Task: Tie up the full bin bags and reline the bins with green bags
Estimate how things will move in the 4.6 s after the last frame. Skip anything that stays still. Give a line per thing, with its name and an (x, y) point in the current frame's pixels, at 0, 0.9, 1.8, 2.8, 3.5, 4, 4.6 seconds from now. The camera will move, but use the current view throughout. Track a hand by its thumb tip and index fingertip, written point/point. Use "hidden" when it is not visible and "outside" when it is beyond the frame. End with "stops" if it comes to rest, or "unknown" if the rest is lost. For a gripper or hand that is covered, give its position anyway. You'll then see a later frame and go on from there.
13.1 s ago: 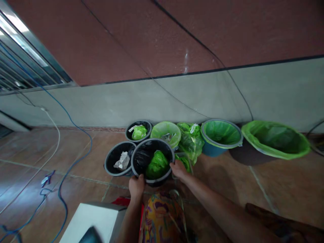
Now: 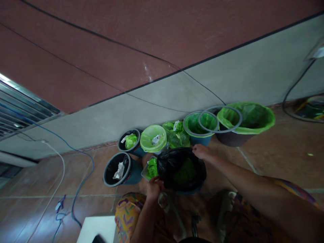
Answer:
black drawstring bin bag: (181, 169) (186, 170) (188, 174) (187, 169) (185, 175) stops
right hand: (194, 151)/(192, 153) (180, 147)/(177, 144) (173, 155)/(174, 162) (180, 146)/(178, 144) (184, 169)/(186, 173) (182, 159)/(185, 162) (185, 164)/(186, 164)

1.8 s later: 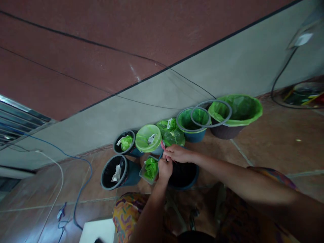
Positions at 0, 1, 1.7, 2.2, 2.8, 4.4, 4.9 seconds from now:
left hand: (171, 158)/(173, 158) (170, 156)/(172, 159) (171, 155)/(172, 158) (179, 163)/(180, 166) (173, 157)/(176, 160) (172, 161)/(174, 161) (169, 165)/(172, 168)
right hand: (165, 153)/(166, 161) (171, 145)/(170, 143) (177, 166)/(179, 170) (174, 157)/(177, 160) (178, 162)/(179, 161) (176, 155)/(174, 157) unknown

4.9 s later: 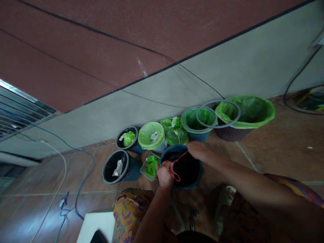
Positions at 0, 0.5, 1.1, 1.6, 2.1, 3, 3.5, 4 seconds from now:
left hand: (172, 164)/(174, 167) (172, 158)/(172, 163) (180, 162)/(183, 166) (177, 163)/(176, 162) (177, 165)/(177, 164) (175, 161)/(174, 162) (176, 161)/(176, 163) (176, 164)/(172, 168)

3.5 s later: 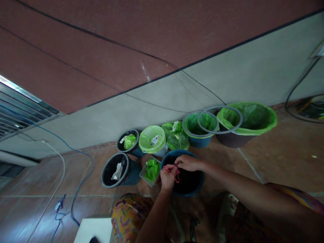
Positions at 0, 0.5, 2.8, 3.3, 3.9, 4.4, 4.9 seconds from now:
black drawstring bin bag: (186, 178) (184, 177) (167, 126) (169, 128) (171, 131) (166, 129) (173, 134)
left hand: (177, 166)/(177, 169) (177, 170)/(173, 173) (164, 122)/(164, 117) unknown

